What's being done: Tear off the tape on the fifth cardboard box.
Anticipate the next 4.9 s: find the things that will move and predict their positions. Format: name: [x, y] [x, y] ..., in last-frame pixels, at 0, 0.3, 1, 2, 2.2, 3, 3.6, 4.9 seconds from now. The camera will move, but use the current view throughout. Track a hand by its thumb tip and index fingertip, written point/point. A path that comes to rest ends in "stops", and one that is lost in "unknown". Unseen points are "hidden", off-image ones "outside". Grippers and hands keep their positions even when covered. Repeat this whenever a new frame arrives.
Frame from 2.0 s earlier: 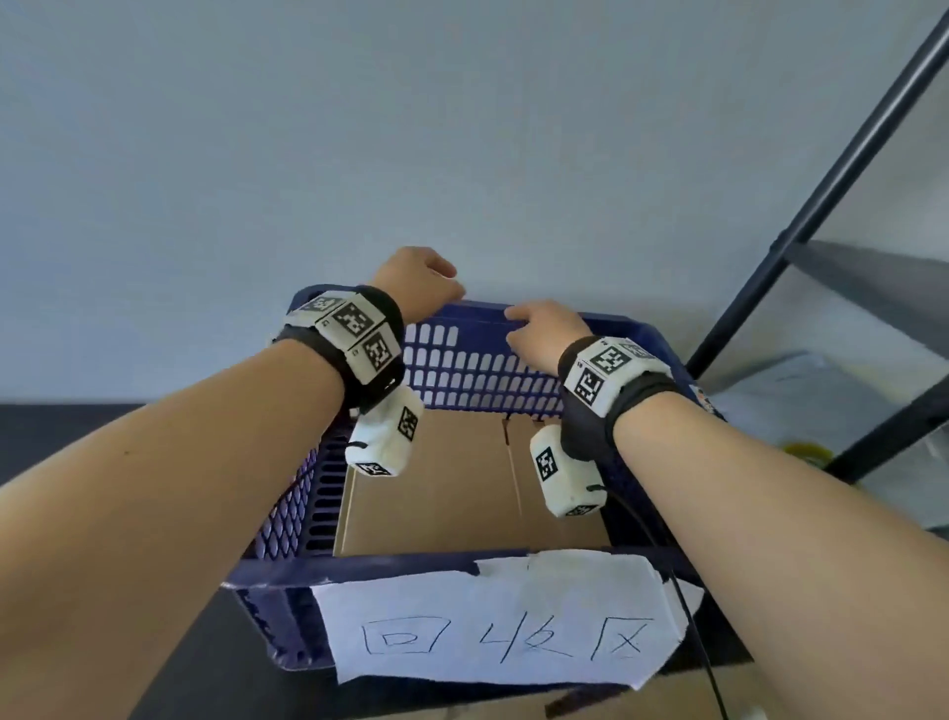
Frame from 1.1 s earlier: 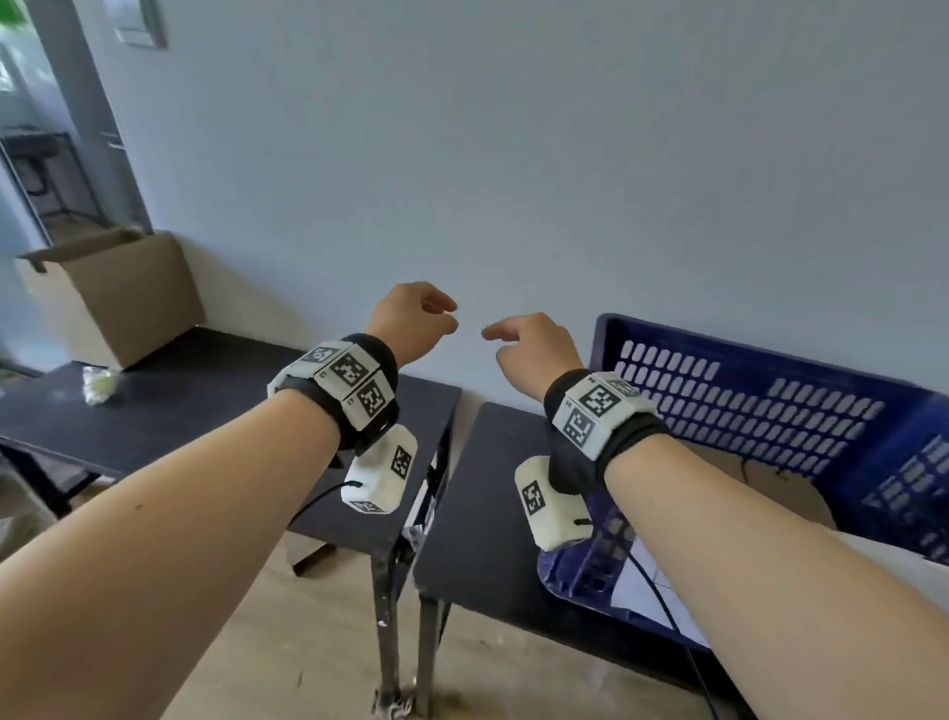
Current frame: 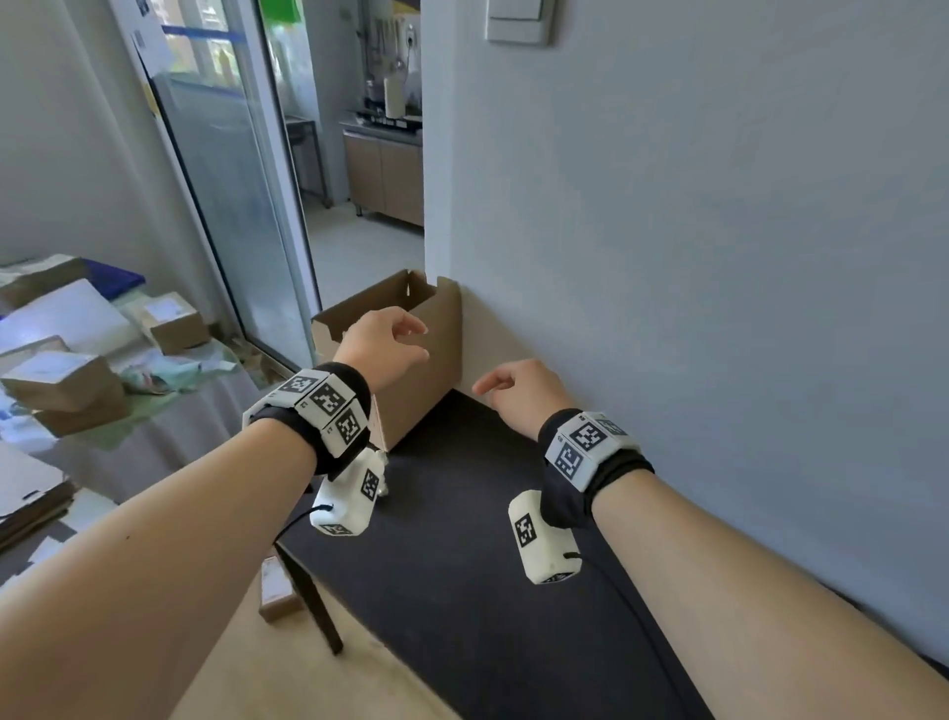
brown cardboard box: [403, 364] [403, 364] [379, 365] [610, 451] [610, 483] [600, 492] stops
left hand: [429, 349]/[427, 327] [364, 352]/[375, 310] [376, 323]/[370, 328] [564, 336]/[555, 345] [565, 373]/[557, 382] [645, 425]/[649, 397] stops
right hand: [501, 390]/[470, 393] [447, 370]/[420, 373] [413, 380]/[414, 368] [658, 426]/[741, 420] [658, 471]/[730, 447] [680, 457]/[675, 441] [670, 452]/[668, 441] [676, 452]/[665, 451]

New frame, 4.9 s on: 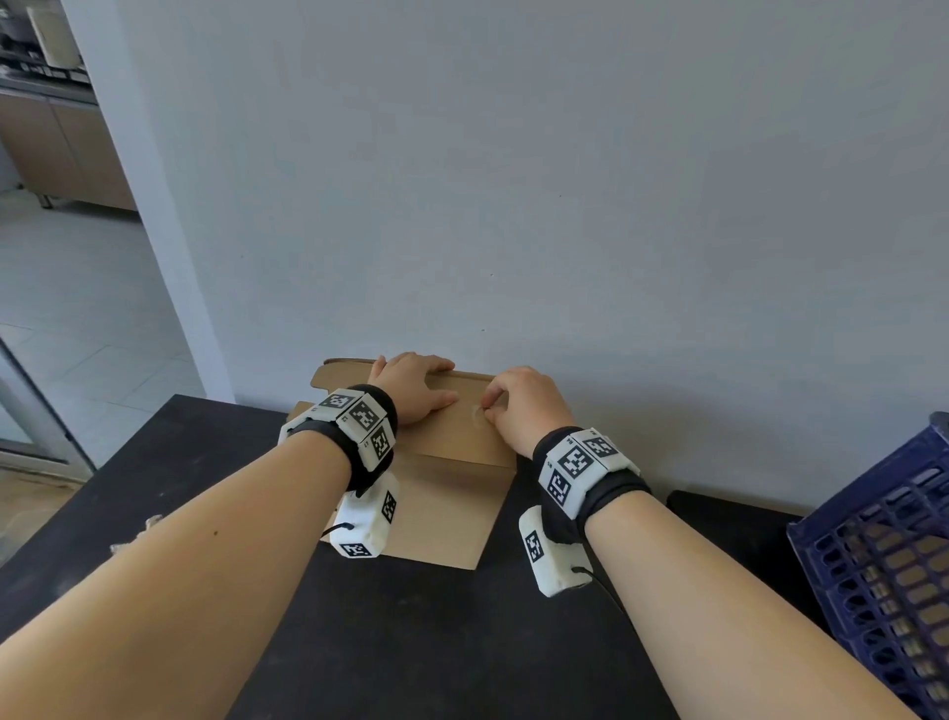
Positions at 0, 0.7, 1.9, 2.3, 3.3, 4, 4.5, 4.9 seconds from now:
strip of clear packing tape: hidden hidden hidden hidden hidden [490, 405] [485, 407] [512, 396]
right hand: [488, 405]/[479, 407] [484, 405]/[472, 407] [493, 403]/[466, 408] [484, 396]/[468, 404] [470, 401]/[484, 409] [491, 370]/[514, 405] [483, 398]/[488, 403] [519, 379]/[523, 386]

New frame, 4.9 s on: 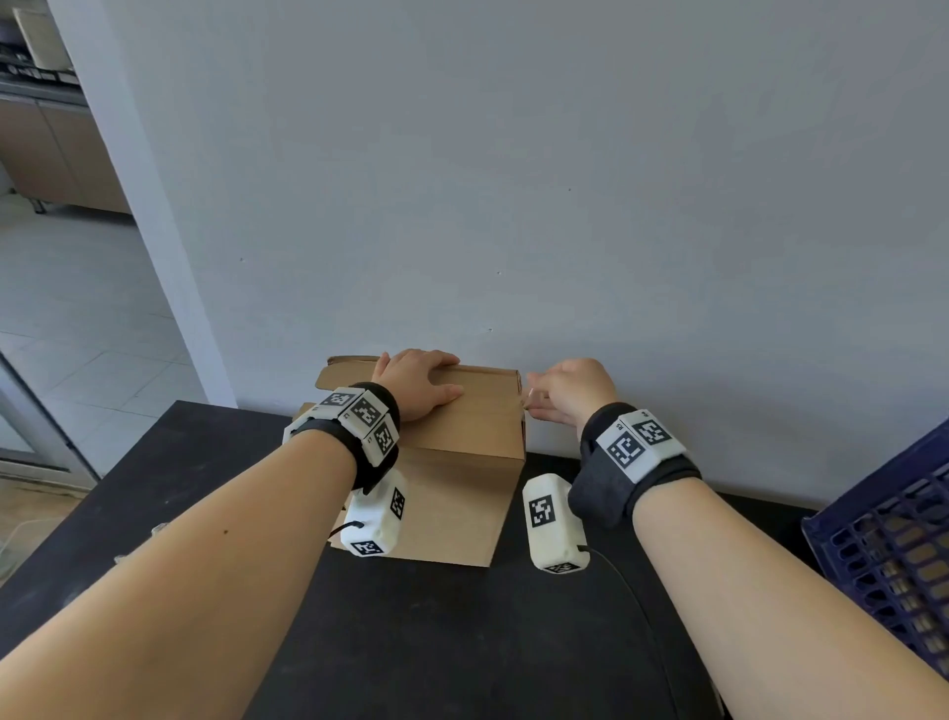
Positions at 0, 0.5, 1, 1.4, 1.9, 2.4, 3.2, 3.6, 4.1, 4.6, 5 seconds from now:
brown cardboard box: [437, 460] [435, 457] [475, 444] [458, 445] [438, 447] [416, 451] [403, 446] [405, 451] [451, 450] [437, 453] [428, 462]
strip of clear packing tape: [523, 398] [538, 395] [519, 324] [498, 343] [487, 364] [447, 373] [402, 373] [408, 380] [512, 383] [452, 394] [426, 396]
left hand: [459, 384]/[455, 358] [459, 379]/[452, 353] [535, 356]/[509, 305] [503, 382]/[491, 335] [450, 376]/[453, 337] [428, 409]/[421, 349] [410, 412]/[411, 353] [418, 415]/[415, 354] stops
right hand: [530, 380]/[534, 387] [549, 368]/[548, 375] [536, 290]/[529, 303] [522, 315]/[517, 326] [528, 349]/[521, 362] [473, 362]/[479, 368] [402, 394]/[400, 379] [418, 382]/[404, 368] [540, 378]/[548, 359] [459, 386]/[455, 380] [425, 391]/[436, 366]

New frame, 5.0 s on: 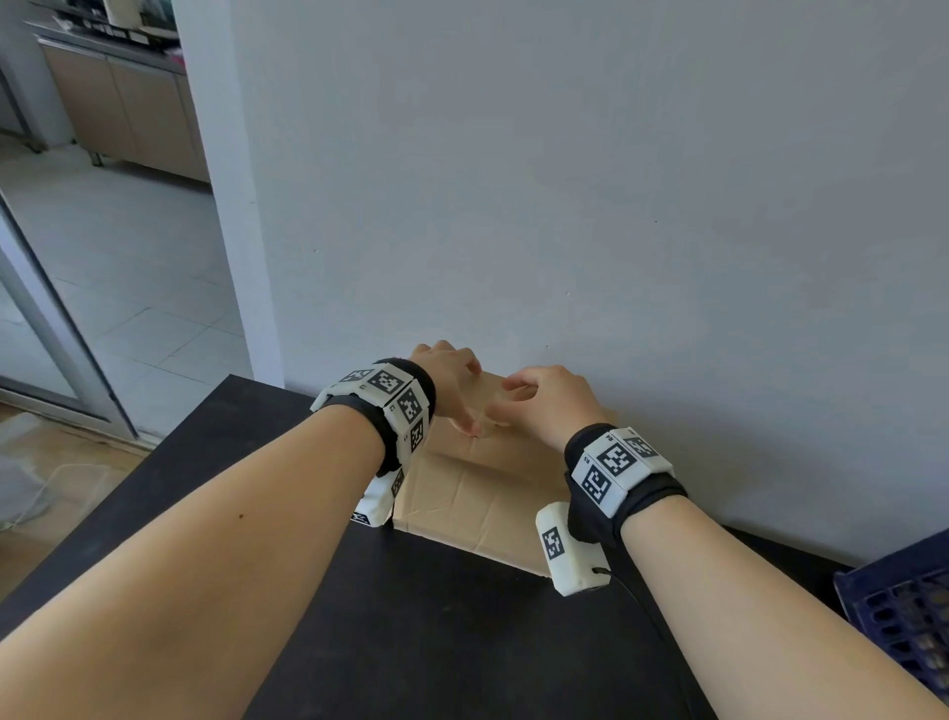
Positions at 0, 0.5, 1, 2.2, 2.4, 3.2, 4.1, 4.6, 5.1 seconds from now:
brown cardboard box: [482, 475] [489, 472] [487, 472] [510, 479] [507, 478] [519, 477] stops
strip of clear packing tape: [489, 411] [537, 412] [502, 423] [582, 434] [576, 428] [630, 448] [624, 441] [665, 462] [621, 451]
left hand: [483, 434]/[477, 371] [483, 436]/[477, 372] [481, 436]/[478, 372] [521, 459]/[513, 381] [521, 458]/[512, 381] [534, 452]/[535, 381] [628, 496]/[610, 402] stops
right hand: [491, 408]/[500, 382] [549, 405]/[553, 396] [503, 417]/[538, 416] [605, 422]/[588, 419] [578, 407]/[585, 432] [654, 442]/[656, 433] [643, 433]/[638, 427] [693, 462]/[687, 457] [621, 435]/[628, 448]

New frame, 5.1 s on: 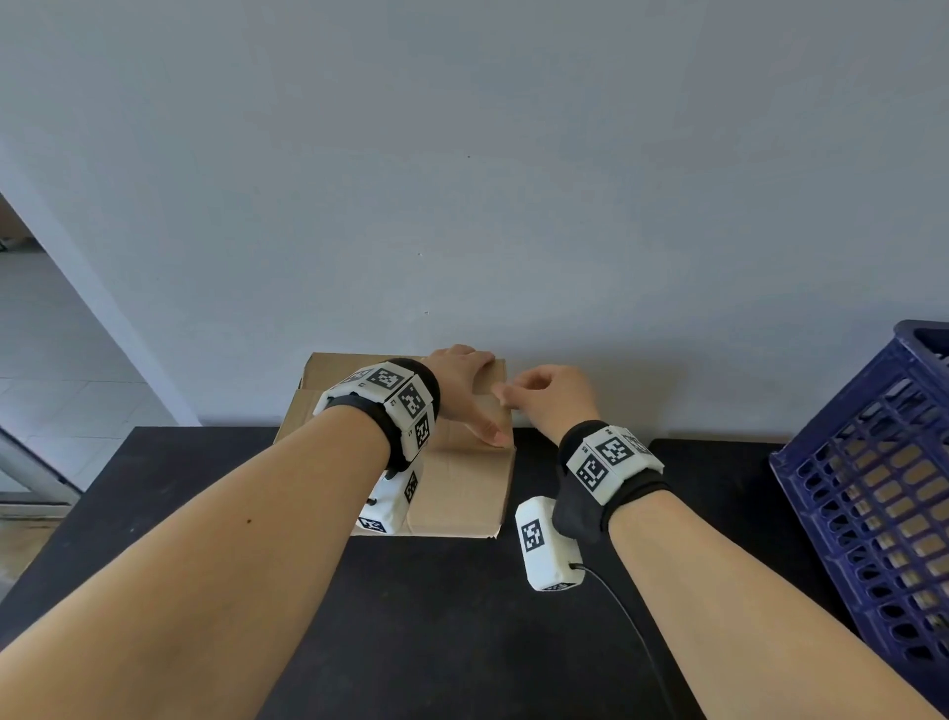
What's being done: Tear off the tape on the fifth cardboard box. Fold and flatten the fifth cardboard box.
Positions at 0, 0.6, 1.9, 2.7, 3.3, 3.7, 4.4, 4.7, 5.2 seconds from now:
brown cardboard box: [424, 450] [425, 450] [386, 445] [386, 445] [386, 445] [386, 445] [386, 445] [402, 450] [423, 451]
strip of clear packing tape: [498, 396] [564, 435] [351, 316] [65, 583] [105, 592] [112, 576] hidden hidden hidden
left hand: [504, 440]/[489, 352] [507, 441]/[490, 353] [337, 330]/[339, 316] [60, 593]/[60, 588] [90, 578]/[93, 584] [107, 575]/[97, 569] [231, 355]/[224, 359] [336, 355]/[310, 349] [356, 365]/[325, 356]
right hand: [493, 381]/[506, 392] [582, 417]/[575, 414] [340, 308]/[349, 302] [77, 572]/[50, 575] [129, 580]/[119, 595] [134, 539]/[111, 556] [252, 339]/[239, 344] [411, 348]/[420, 334] [446, 396]/[474, 362]

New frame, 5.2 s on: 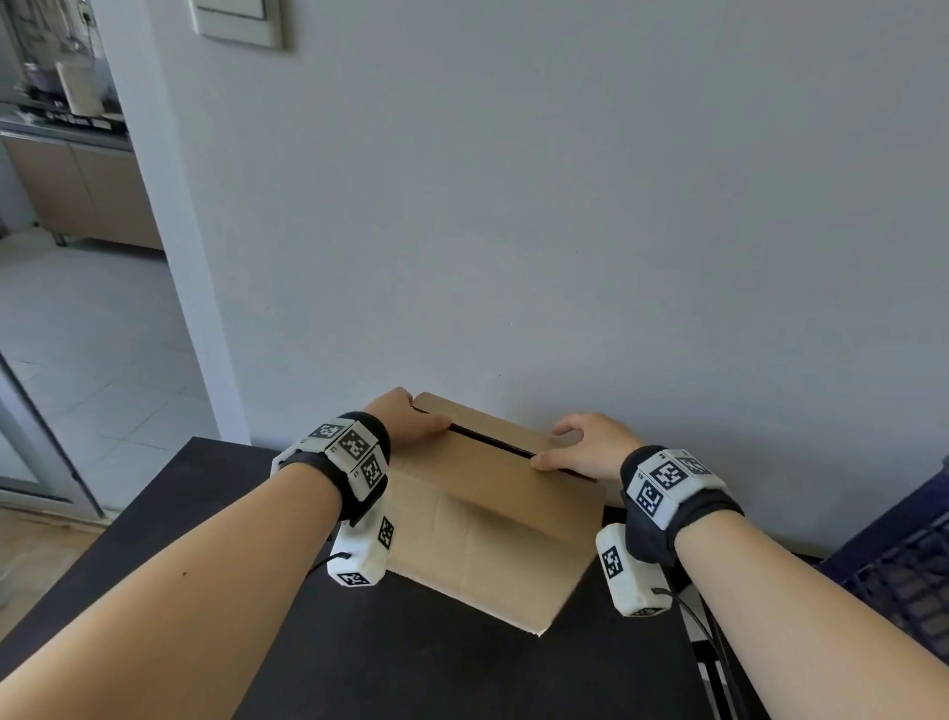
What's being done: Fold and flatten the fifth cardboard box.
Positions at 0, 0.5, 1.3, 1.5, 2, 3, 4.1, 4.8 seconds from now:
brown cardboard box: [486, 508] [489, 512] [508, 511] [503, 520] [498, 535] [501, 519] [521, 562] [471, 570]
left hand: [447, 415]/[413, 402] [465, 426]/[409, 395] [452, 460]/[440, 407] [443, 467]/[426, 417] [453, 493]/[431, 426] [450, 498]/[386, 417] [450, 513]/[426, 499] [384, 602]/[373, 559]
right hand: [530, 459]/[551, 430] [560, 413]/[586, 436] [569, 433]/[600, 458] [562, 493]/[594, 448] [533, 526]/[604, 424] [615, 535]/[605, 473] [613, 576]/[579, 518] [513, 665]/[504, 592]

